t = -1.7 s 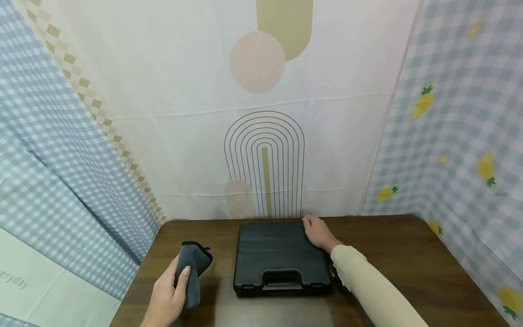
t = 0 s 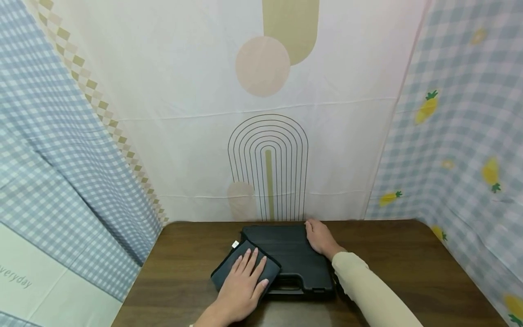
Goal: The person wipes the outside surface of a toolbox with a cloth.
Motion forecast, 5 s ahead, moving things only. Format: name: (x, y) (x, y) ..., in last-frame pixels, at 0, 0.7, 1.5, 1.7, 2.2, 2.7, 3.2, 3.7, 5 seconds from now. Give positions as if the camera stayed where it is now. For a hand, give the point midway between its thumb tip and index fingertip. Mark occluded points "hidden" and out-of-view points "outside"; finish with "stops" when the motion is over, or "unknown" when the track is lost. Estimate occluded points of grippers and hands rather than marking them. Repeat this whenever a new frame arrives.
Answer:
dark blue-gray cloth: (246, 272) (281, 266) (291, 262) (291, 261) (289, 251) (286, 247) (284, 244) (281, 241) (250, 240)
left hand: (270, 267) (308, 268) (317, 264) (318, 261) (313, 247) unknown

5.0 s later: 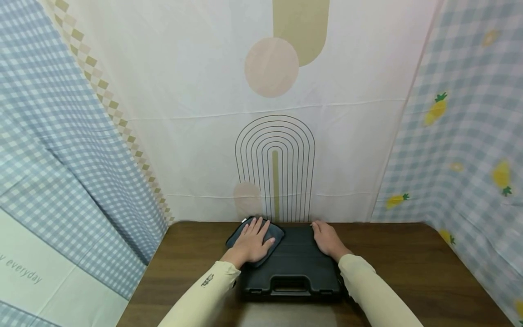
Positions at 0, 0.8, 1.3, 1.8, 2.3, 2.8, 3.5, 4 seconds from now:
dark blue-gray cloth: (255, 241) (255, 248) (257, 270) (258, 274) (272, 268) (280, 263) (291, 255) hidden
left hand: (273, 229) (275, 242) (281, 271) (283, 274) (298, 270) unknown

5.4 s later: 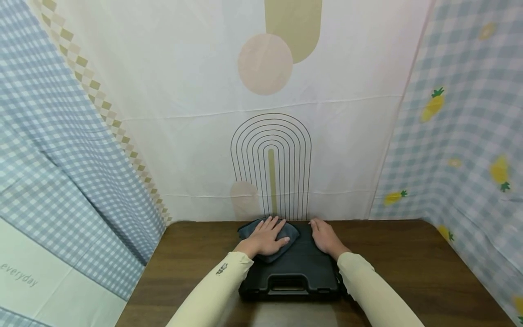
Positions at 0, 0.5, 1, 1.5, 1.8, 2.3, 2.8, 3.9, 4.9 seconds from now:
dark blue-gray cloth: (269, 238) (253, 239) (253, 245) (252, 251) (252, 268) (251, 277) (255, 275) (294, 270) (293, 251)
left hand: (289, 228) (271, 226) unknown

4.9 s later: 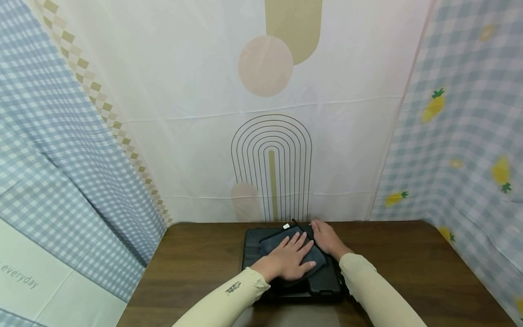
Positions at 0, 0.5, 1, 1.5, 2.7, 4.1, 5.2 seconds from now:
dark blue-gray cloth: (293, 253) (289, 243) (289, 243) (283, 242) (254, 237) (241, 283) (240, 286)
left hand: (317, 251) (312, 239) (311, 239) (306, 236) (271, 223) (250, 262) (262, 285)

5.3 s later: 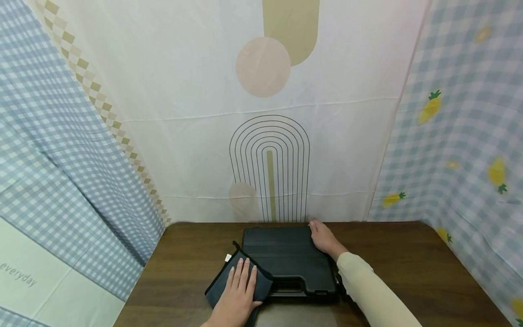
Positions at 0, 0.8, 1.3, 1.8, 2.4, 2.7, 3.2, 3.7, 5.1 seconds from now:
dark blue-gray cloth: (239, 284) (285, 279) (306, 280) (305, 278) (299, 263) (295, 256) (287, 245) hidden (253, 242)
left hand: (262, 286) (311, 288) (332, 289) (331, 284) (324, 258) (320, 251) (310, 239) unknown

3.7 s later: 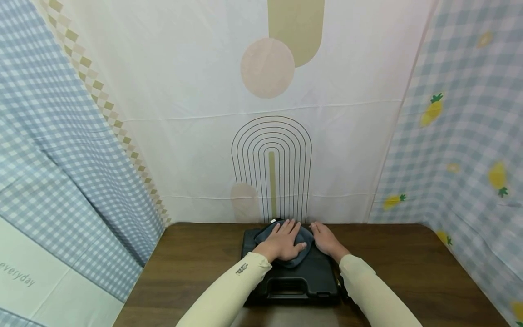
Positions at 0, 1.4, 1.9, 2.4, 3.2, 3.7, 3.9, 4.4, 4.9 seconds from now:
dark blue-gray cloth: hidden (254, 243) (254, 243) (250, 257) (247, 280) (248, 279) (250, 278) (268, 273) (280, 270)

